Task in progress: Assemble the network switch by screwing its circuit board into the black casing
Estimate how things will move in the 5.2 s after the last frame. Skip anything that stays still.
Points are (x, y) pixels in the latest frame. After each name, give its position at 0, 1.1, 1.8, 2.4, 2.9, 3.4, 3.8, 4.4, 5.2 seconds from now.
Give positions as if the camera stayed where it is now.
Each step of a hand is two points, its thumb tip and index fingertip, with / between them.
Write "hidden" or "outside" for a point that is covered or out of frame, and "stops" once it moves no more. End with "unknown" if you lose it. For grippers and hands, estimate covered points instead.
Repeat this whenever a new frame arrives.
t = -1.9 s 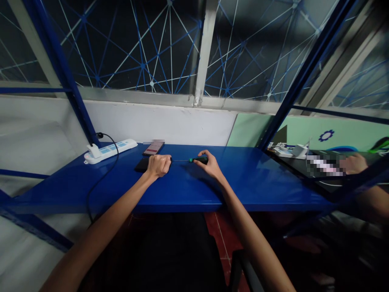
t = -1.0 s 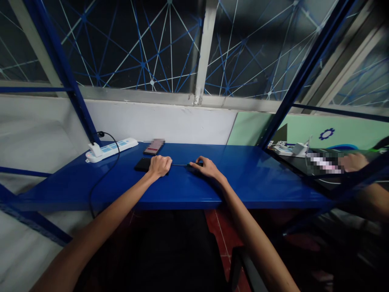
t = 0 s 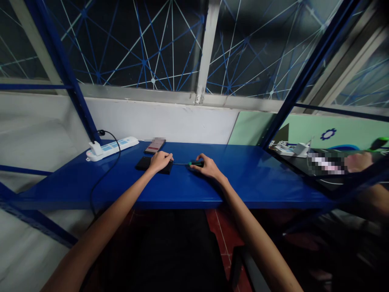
right hand: (191, 165)/(197, 162) (191, 166)/(196, 163) (192, 162)/(198, 170) (190, 167)/(194, 165) (191, 163)/(196, 169) (193, 159)/(197, 166) (192, 160)/(196, 167) (194, 156)/(197, 164) (194, 157)/(197, 164)

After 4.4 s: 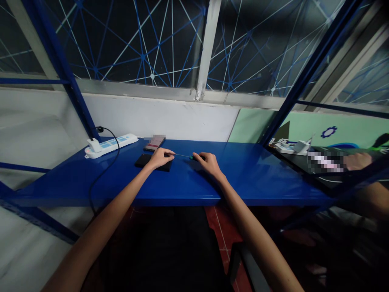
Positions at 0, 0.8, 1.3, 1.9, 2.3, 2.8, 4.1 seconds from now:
green and black screwdriver: (194, 157) (193, 158) (194, 158) (194, 158) (195, 157) (193, 169) (191, 171)
right hand: (194, 153)/(197, 162) (194, 154)/(197, 161) (194, 154)/(197, 161) (194, 155)/(196, 160) (196, 153)/(199, 159) (193, 164)/(201, 174) (191, 172)/(196, 171)

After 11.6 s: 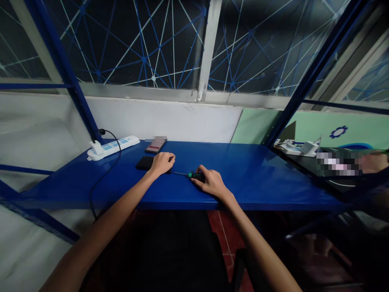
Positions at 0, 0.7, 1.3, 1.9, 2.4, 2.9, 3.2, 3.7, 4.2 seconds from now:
right hand: (193, 179)/(197, 174) (192, 175)/(197, 176) (192, 175)/(198, 177) (191, 177)/(197, 178) (195, 170)/(201, 176) stops

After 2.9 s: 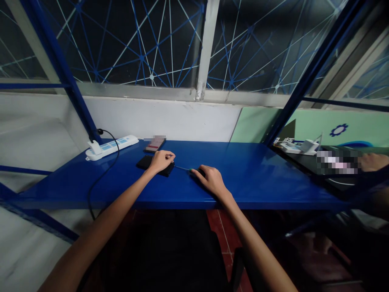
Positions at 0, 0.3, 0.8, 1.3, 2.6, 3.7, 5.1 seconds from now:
right hand: (193, 170)/(200, 176) (192, 170)/(199, 176) (192, 170)/(199, 175) (193, 171)/(196, 172) (192, 174)/(197, 173) (192, 175)/(196, 171) (191, 174)/(194, 170)

